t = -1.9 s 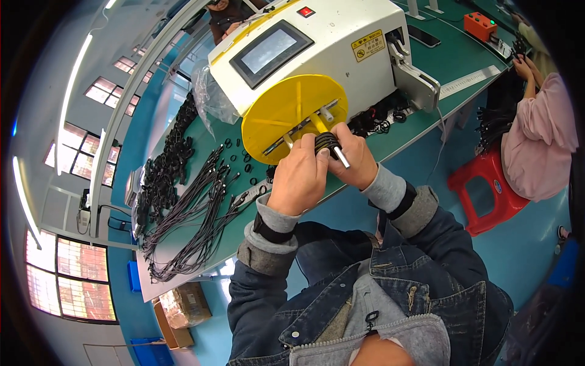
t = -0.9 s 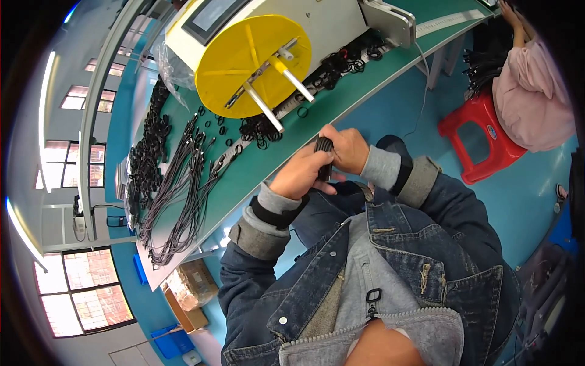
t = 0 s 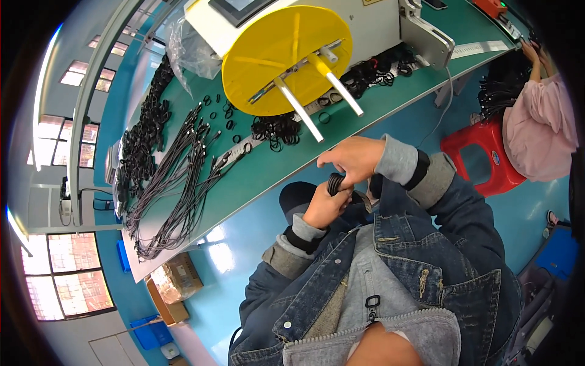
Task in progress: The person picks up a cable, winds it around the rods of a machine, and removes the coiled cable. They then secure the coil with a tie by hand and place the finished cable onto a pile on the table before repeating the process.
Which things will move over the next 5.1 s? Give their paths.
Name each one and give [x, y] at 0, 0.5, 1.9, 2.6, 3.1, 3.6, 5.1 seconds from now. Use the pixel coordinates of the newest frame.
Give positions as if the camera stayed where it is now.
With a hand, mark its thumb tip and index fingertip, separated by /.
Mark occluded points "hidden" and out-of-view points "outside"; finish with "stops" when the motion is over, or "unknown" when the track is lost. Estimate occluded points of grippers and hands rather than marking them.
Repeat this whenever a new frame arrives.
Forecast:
black cable: [335, 184] [328, 184] [342, 177] [333, 179] [291, 182] [170, 188] hidden
small black elastic tie: [324, 117] [324, 117] [336, 160] hidden hidden hidden hidden
left hand: [349, 194]/[351, 194] [350, 197]/[347, 190] [341, 177]/[331, 156] [336, 174]/[326, 156] [277, 184]/[297, 169] [188, 176]/[190, 176] [264, 171]/[262, 167]
right hand: [336, 182]/[329, 165] [347, 177]/[324, 161] [352, 189]/[338, 153] [334, 181]/[332, 172] [346, 171]/[343, 169] [379, 173]/[376, 170] [371, 146]/[372, 129]

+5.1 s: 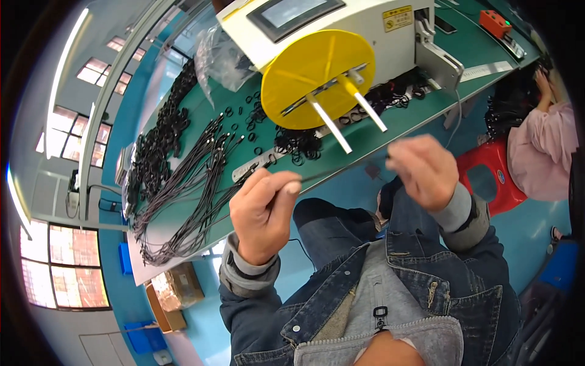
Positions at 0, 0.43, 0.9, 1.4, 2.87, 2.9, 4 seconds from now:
black cable: [315, 178] [327, 99] [319, 102] [302, 124] [345, 109] [344, 109] [381, 163]
left hand: [297, 179]/[296, 174] [312, 113]/[311, 112] [304, 120]/[303, 114] [292, 135]/[288, 123] [343, 125]/[318, 91] [343, 126]/[317, 91] [384, 182]/[368, 176]
right hand: [392, 161]/[396, 146] [366, 94]/[368, 87] [379, 100]/[381, 96] [411, 143]/[412, 143] [359, 117]/[364, 84] [357, 117]/[361, 79] [378, 166]/[382, 149]

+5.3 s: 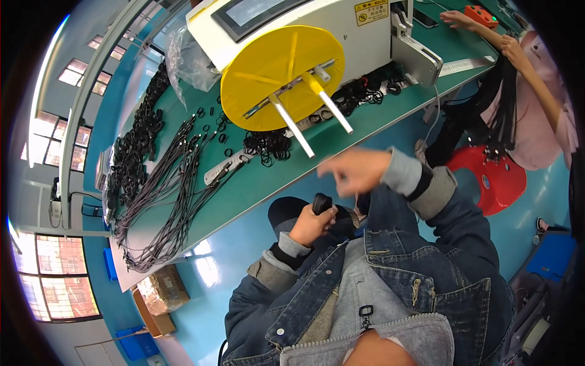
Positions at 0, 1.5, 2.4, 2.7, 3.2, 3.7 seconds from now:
black cable: [322, 204] [330, 185] [270, 201] hidden hidden hidden
black cable: hidden hidden hidden hidden [136, 196] [265, 195]
left hand: [338, 212]/[336, 216] [329, 188]/[320, 174] [286, 202]/[282, 200] [153, 187]/[147, 186] [141, 193]/[139, 188] [263, 200]/[256, 182]
right hand: [335, 178]/[326, 164] [332, 195]/[324, 172] [327, 179]/[322, 176] [339, 191]/[334, 190] [337, 197]/[330, 196] [348, 171]/[337, 154]

